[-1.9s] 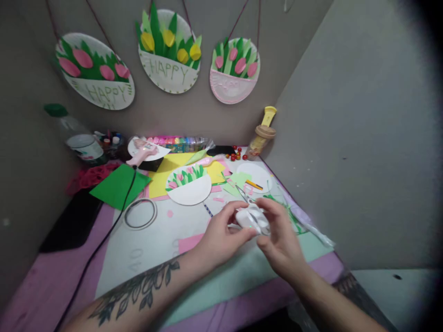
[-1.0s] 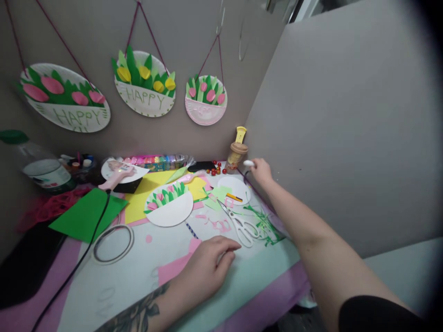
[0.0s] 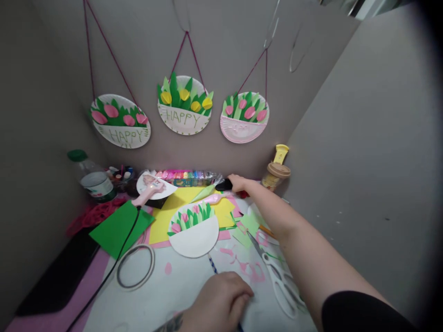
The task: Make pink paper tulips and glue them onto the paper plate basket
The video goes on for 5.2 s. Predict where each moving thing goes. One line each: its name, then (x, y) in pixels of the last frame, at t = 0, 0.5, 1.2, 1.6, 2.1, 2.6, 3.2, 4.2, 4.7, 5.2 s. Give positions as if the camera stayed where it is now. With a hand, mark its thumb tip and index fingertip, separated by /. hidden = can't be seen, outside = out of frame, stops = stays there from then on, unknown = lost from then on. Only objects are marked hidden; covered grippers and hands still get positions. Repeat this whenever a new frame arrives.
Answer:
blue patterned pencil: (215, 268) (215, 268) (215, 268) (215, 268) (215, 268) (215, 268) (215, 268) (215, 268) (215, 268) (227, 282)
left hand: (244, 299)/(257, 300) (241, 288)/(252, 292) (238, 282)/(247, 286) (238, 283)/(249, 289) (240, 287)/(250, 293) (239, 288)/(249, 293) (239, 289)/(250, 295) (242, 292)/(251, 298) outside (179, 286)/(183, 283)
right hand: (235, 192)/(227, 182) (237, 193)/(226, 182) (235, 194)/(224, 180) (243, 186)/(233, 175) (243, 186)/(239, 180) (235, 197)/(227, 179) (235, 195)/(228, 181) (240, 186)/(232, 176) (243, 273)/(251, 275) (231, 292)/(230, 286)

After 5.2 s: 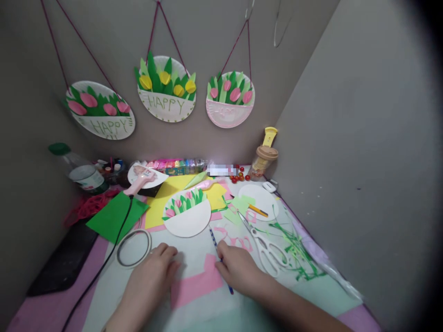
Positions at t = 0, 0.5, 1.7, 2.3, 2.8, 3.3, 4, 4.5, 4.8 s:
blue patterned pencil: (219, 256) (222, 256) (247, 239) (270, 227) (226, 239) (232, 244) (241, 251) stops
white-handled scissors: (261, 243) (261, 243) (261, 243) (261, 243) (261, 243) (261, 243) (261, 243) (262, 244) (277, 235)
small pink paper piece: (210, 264) (210, 264) (210, 264) (210, 264) (210, 264) (197, 268) (178, 274) (174, 261) (171, 256)
left hand: (173, 262)/(177, 259) (184, 280)/(185, 277) (183, 275)/(186, 284) (178, 263)/(181, 261) (181, 275)/(183, 270) (180, 280)/(188, 274) (187, 265)/(181, 266) (178, 255)/(175, 252) (179, 253)/(174, 250)
right hand: (222, 263)/(221, 259) (221, 254)/(217, 245) (238, 236)/(237, 226) (262, 226)/(263, 213) (235, 249)/(225, 254) (205, 251)/(204, 247) (269, 235)/(270, 232) (269, 257)/(275, 257) (274, 258)/(272, 251)

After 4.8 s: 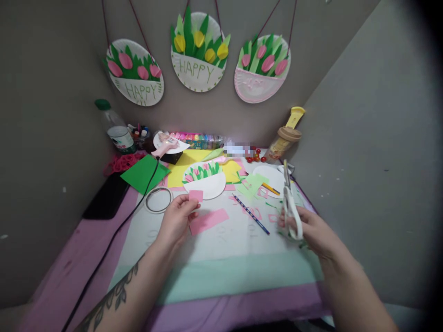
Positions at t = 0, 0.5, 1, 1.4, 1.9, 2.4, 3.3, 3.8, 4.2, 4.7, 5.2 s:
white-handled scissors: (289, 201) (218, 214) (218, 221) (218, 218) (218, 218) (219, 218) (218, 219) stops
left hand: (200, 200)/(194, 199) (199, 194)/(194, 197) (202, 198)/(196, 206) (204, 198)/(198, 208) (204, 199)/(197, 207) (205, 199)/(197, 207) (204, 197)/(199, 204) (200, 195)/(196, 202) (199, 196)/(195, 201) (205, 200)/(200, 204) (204, 199)/(201, 206)
right hand: (282, 218)/(280, 216) (216, 237)/(215, 225) (221, 246)/(216, 232) (218, 243)/(216, 231) (218, 243)/(216, 232) (215, 242)/(218, 230) (216, 243)/(217, 232) (222, 245)/(220, 235) stops

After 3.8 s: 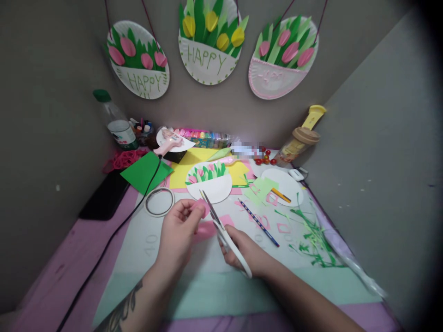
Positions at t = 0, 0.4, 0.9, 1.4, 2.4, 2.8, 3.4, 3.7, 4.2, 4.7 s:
left hand: (205, 203)/(200, 210) (204, 205)/(199, 209) (210, 209)/(205, 213) (209, 208)/(205, 215) (209, 208)/(206, 216) (210, 210)/(207, 215) (210, 209)/(210, 214) (210, 209)/(209, 214) stops

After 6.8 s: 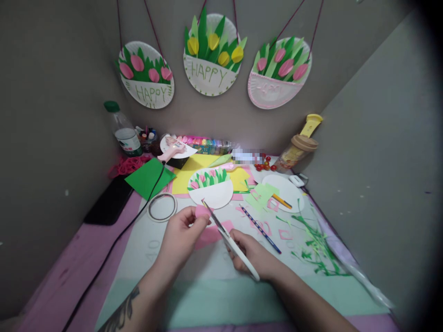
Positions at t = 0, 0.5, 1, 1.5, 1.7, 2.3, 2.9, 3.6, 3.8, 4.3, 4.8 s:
small pink paper piece: (202, 213) (203, 213) (205, 215) (205, 215) (205, 215) (206, 216) (208, 218) stops

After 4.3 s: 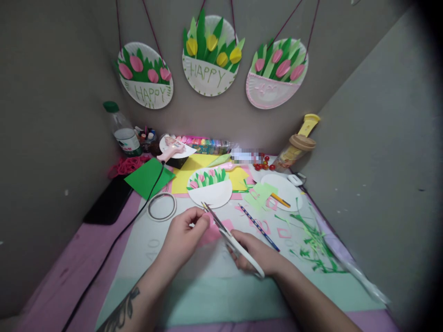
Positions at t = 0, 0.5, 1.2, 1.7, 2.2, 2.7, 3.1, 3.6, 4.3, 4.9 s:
white-handled scissors: (228, 236) (228, 236) (229, 236) (229, 237) (228, 236) (229, 237) (228, 236) (226, 236) (242, 216) (242, 218)
small pink paper piece: (209, 219) (209, 220) (209, 220) (209, 220) (208, 219) (208, 219) (208, 216) (209, 217) (205, 212) (227, 235)
left hand: (210, 215)/(206, 227) (209, 216)/(206, 226) (208, 215)/(204, 226) (209, 216)/(205, 227) (207, 217)/(203, 227) (208, 216)/(205, 226) (208, 213)/(206, 221) (209, 214)/(208, 222) (203, 212)/(205, 199) (223, 234)/(221, 221)
right hand: (242, 265)/(234, 252) (242, 263)/(235, 252) (243, 263)/(237, 252) (243, 264)/(237, 253) (242, 262)/(238, 252) (243, 264)/(237, 253) (240, 265)/(230, 252) (236, 265)/(228, 253) (239, 236)/(241, 228) (229, 239)/(236, 231)

